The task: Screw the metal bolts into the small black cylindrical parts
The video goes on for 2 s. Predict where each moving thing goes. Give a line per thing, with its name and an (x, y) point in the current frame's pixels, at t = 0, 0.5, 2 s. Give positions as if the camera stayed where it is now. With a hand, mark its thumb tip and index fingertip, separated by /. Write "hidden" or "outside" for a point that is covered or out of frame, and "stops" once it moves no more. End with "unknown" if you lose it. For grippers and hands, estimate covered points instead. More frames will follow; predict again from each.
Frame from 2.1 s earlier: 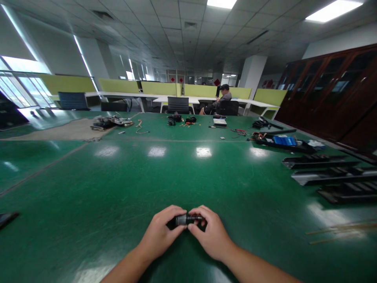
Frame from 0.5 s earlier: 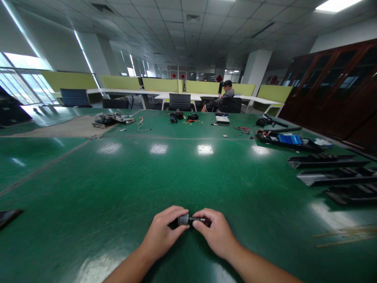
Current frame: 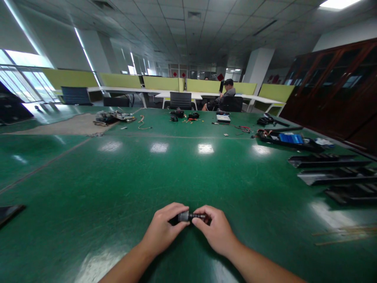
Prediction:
right hand: (195, 219)/(193, 218) (196, 218)/(193, 217) (199, 212)/(200, 214)

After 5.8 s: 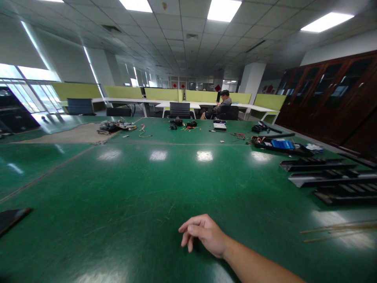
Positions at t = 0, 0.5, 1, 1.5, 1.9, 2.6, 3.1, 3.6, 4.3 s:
black and silver cylindrical part with bolt: hidden hidden (99, 193) (181, 217) (182, 218) (182, 218) (180, 218) (180, 217) (179, 213)
right hand: (187, 228)/(180, 233) (187, 230)/(180, 233) (188, 229)/(181, 230) (193, 230)/(190, 207) (192, 229)/(188, 216) (188, 220)/(185, 218) (188, 220)/(185, 219) (188, 218)/(185, 217) (190, 214)/(187, 214)

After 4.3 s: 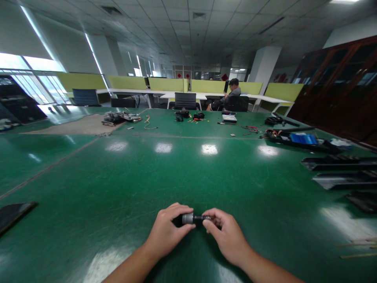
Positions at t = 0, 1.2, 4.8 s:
right hand: (205, 222)/(202, 220) (209, 214)/(208, 219) (206, 235)/(198, 246)

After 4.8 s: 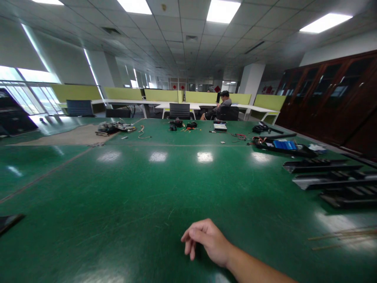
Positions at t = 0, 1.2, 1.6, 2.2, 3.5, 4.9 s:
black and silver cylindrical part with bolt: hidden hidden (159, 214) (168, 221) (184, 227) (183, 229)

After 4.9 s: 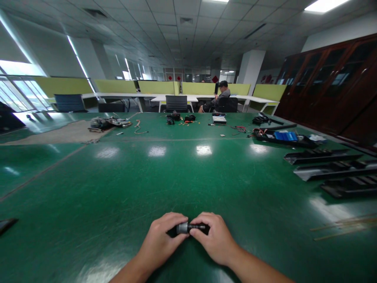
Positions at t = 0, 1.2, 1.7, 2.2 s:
black and silver cylindrical part with bolt: (186, 228) (183, 224) (182, 222) (180, 221)
left hand: (185, 233)/(189, 221) (182, 227)/(184, 217) (182, 226)/(183, 216) (180, 225)/(181, 214)
right hand: (193, 230)/(191, 228) (195, 224)/(194, 223) (196, 223)/(196, 223) (197, 221)/(197, 222)

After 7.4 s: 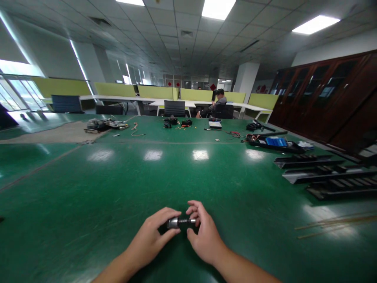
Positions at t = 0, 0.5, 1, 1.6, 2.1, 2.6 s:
black and silver cylindrical part with bolt: (177, 223) (176, 228) (176, 229) (175, 231) (174, 228) (172, 226)
left hand: (178, 229)/(182, 214) (174, 233)/(177, 223) (175, 236)/(177, 224) (174, 235)/(175, 222) (172, 233)/(174, 222) (170, 231)/(172, 219)
right hand: (193, 232)/(189, 205) (183, 235)/(181, 226) (181, 232)/(180, 229) (182, 232)/(181, 230) (183, 230)/(182, 229) (184, 227)/(183, 226)

